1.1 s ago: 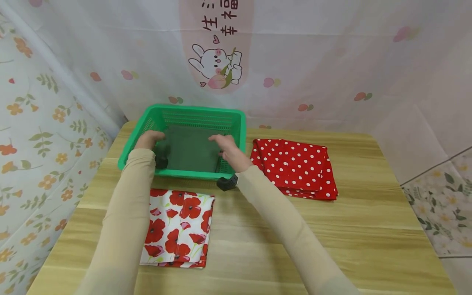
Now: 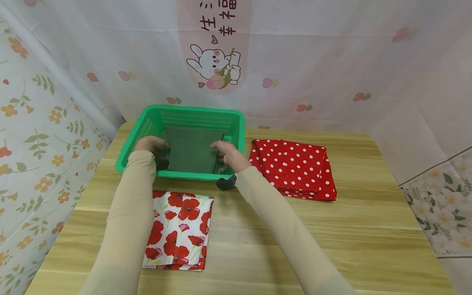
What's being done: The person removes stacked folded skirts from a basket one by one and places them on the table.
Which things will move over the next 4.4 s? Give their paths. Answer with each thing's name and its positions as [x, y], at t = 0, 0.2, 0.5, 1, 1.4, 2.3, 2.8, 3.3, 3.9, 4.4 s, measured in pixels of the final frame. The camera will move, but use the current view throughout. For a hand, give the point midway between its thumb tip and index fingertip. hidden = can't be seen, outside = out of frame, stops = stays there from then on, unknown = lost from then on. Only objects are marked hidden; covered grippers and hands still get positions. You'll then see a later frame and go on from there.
folded dark green skirt: [191, 150] [191, 150] [189, 150] [187, 149] [187, 143] [194, 139] [200, 140] [209, 144] [219, 159] [230, 170]
left hand: [164, 145] [164, 145] [166, 146] [168, 145] [164, 136] [170, 136] [173, 136] [179, 141] [184, 158] [195, 170]
right hand: [218, 147] [215, 149] [210, 152] [211, 147] [218, 137] [229, 133] [236, 134] [249, 139] [258, 152] [269, 164]

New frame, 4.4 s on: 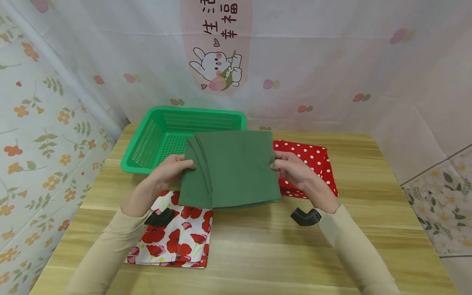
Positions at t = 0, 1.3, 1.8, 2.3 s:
folded dark green skirt: [232, 169] [274, 215] [281, 229] [277, 235]
left hand: [197, 169] [241, 211] [249, 224] [250, 229]

